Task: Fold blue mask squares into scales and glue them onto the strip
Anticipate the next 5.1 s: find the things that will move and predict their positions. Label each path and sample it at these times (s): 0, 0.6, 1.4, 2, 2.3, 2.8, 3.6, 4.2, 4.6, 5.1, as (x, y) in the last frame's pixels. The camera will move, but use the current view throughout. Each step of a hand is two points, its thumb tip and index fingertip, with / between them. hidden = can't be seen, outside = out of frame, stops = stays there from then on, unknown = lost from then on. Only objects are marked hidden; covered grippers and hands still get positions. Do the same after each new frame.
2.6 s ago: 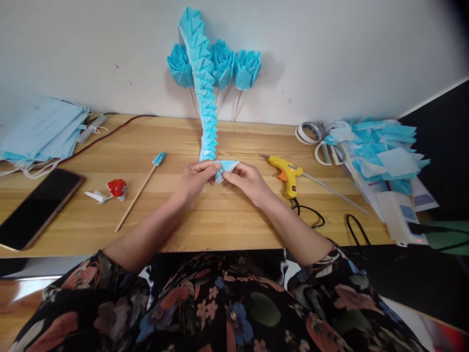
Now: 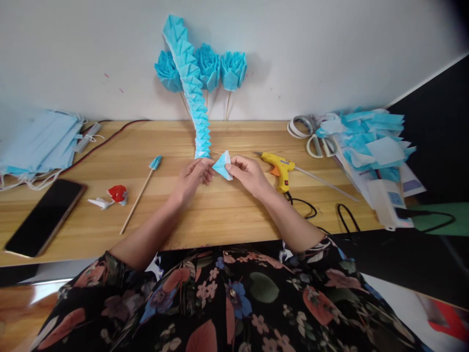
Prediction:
folded blue and white mask piece: (223, 165) (220, 168) (216, 162) (214, 160) (213, 159) (208, 155) (209, 161) (212, 164) (213, 166) (205, 155)
yellow hot glue gun: (279, 164) (279, 164) (279, 164) (276, 160) (310, 128) (268, 130) (250, 151) stops
left hand: (211, 159)/(214, 167) (223, 171)/(215, 176) (214, 166)/(210, 173) (214, 164)/(208, 173) (212, 162)/(205, 171) (204, 157)/(200, 169) (208, 160)/(200, 170) (210, 163)/(202, 171) (210, 165)/(202, 172) (202, 156)/(195, 167)
right hand: (224, 165)/(231, 173) (221, 169)/(230, 176) (297, 170)/(294, 179) (282, 174)/(284, 171) (296, 158)/(302, 146) (265, 147)/(256, 152) (250, 161)/(242, 168) (249, 161)/(249, 174) (251, 159)/(248, 169) (253, 162)/(244, 171)

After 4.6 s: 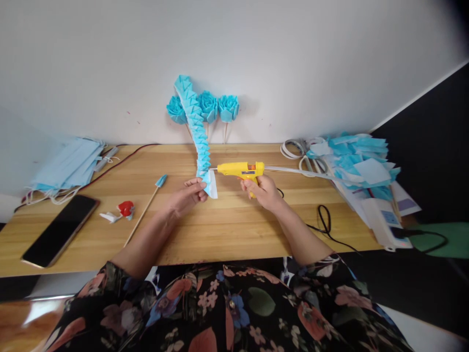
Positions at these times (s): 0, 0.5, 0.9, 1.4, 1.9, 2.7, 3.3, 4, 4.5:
folded blue and white mask piece: (210, 185) (204, 175) (206, 176) (205, 176) (200, 173) (200, 171) (201, 172) (205, 176) (207, 178)
yellow hot glue gun: (245, 171) (244, 173) (241, 175) (240, 177) (236, 186) (241, 176) (239, 178) (244, 171) (243, 171)
left hand: (208, 184)/(201, 190) (201, 177)/(195, 185) (202, 177)/(195, 185) (203, 177)/(196, 187) (198, 174)/(191, 185) (199, 173)/(193, 183) (199, 173)/(193, 184) (204, 177)/(196, 187) (205, 178)/(197, 190)
right hand: (243, 180)/(243, 188) (245, 182)/(239, 190) (241, 183)/(239, 193) (239, 187)/(244, 196) (235, 196)/(229, 191) (241, 185)/(237, 192) (237, 188)/(245, 195) (244, 178)/(239, 187) (242, 180)/(239, 189)

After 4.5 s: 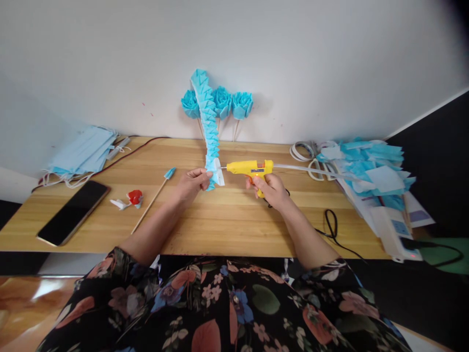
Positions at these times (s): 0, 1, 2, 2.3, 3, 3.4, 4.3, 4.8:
yellow hot glue gun: (253, 168) (253, 171) (263, 159) (276, 164) (268, 164) stops
left hand: (214, 173)/(205, 184) (211, 171)/(205, 180) (207, 168)/(200, 178) (211, 171)/(202, 179) (211, 171)/(202, 179) (216, 176)/(207, 183) (221, 182)/(212, 188) (217, 177)/(210, 185)
right hand: (251, 177)/(247, 187) (252, 179)/(249, 189) (263, 163)/(261, 174) (276, 159)/(273, 173) (290, 205)/(290, 196) (270, 188)/(265, 180) (219, 175)/(213, 167) (240, 159)/(233, 149)

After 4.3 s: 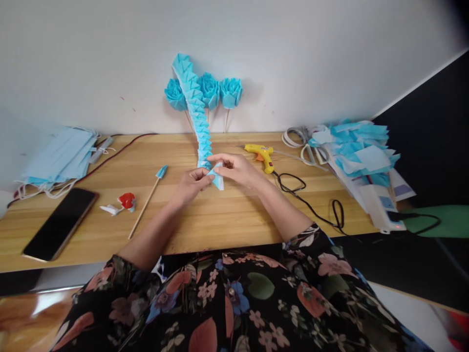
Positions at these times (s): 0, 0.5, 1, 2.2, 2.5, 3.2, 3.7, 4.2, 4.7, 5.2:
folded blue and white mask piece: (217, 175) (214, 171) (212, 165) (215, 166) (214, 166) (210, 165) (214, 169) (222, 181) stops
left hand: (217, 176)/(207, 184) (212, 172)/(206, 180) (208, 169)/(204, 177) (217, 173)/(210, 180) (214, 171)/(208, 180) (210, 168)/(203, 177) (212, 171)/(205, 179) (224, 182)/(212, 188) stops
right hand: (214, 170)/(206, 162) (233, 151)/(226, 142) (219, 173)/(213, 157) (217, 177)/(212, 159) (216, 176)/(212, 156) (217, 174)/(214, 154) (228, 162)/(223, 147) (223, 170)/(217, 154) (223, 174)/(215, 156) (222, 178)/(212, 159)

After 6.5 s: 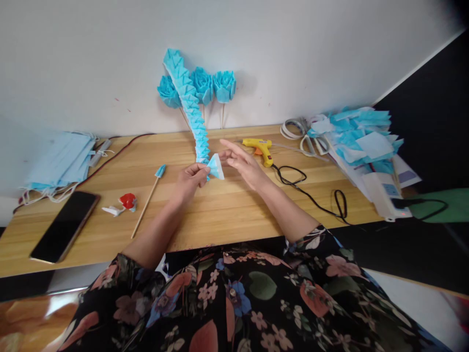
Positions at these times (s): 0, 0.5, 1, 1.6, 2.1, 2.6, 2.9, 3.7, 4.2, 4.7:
folded blue and white mask piece: (215, 167) (209, 162) (209, 161) (210, 162) (214, 163) (216, 164) (217, 165) (211, 164) stops
left hand: (212, 168)/(207, 176) (205, 160)/(198, 172) (207, 164)/(202, 170) (207, 164)/(204, 173) (211, 168)/(207, 176) (212, 169)/(209, 175) (214, 169)/(209, 178) (209, 165)/(203, 172) (207, 164)/(202, 173) (210, 166)/(206, 173)
right hand: (225, 160)/(218, 142) (224, 165)/(214, 163) (217, 170)/(212, 172) (221, 166)/(216, 143) (216, 173)/(215, 141) (217, 170)/(216, 140) (218, 170)/(216, 142) (231, 150)/(226, 134) (220, 169)/(211, 171) (217, 169)/(215, 170)

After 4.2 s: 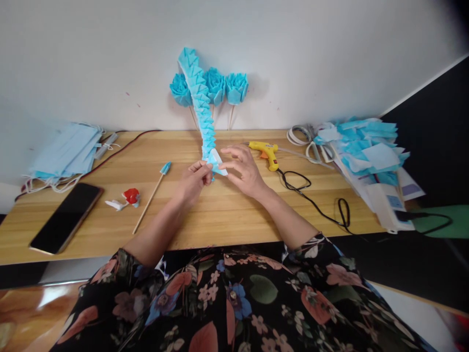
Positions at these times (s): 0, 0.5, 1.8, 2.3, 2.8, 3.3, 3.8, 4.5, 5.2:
left hand: (214, 164)/(208, 172) (218, 166)/(212, 173) (219, 169)/(213, 174) (218, 168)/(216, 171) (219, 169)/(213, 178) (220, 169)/(212, 179) (222, 171)/(215, 179) (224, 173)/(217, 178) (218, 170)/(212, 178)
right hand: (226, 170)/(218, 171) (223, 170)/(221, 170) (224, 168)/(222, 147) (225, 167)/(223, 148) (225, 168)/(221, 150) (222, 170)/(219, 150) (223, 169)/(220, 150) (225, 167)/(223, 147) (232, 157)/(224, 146)

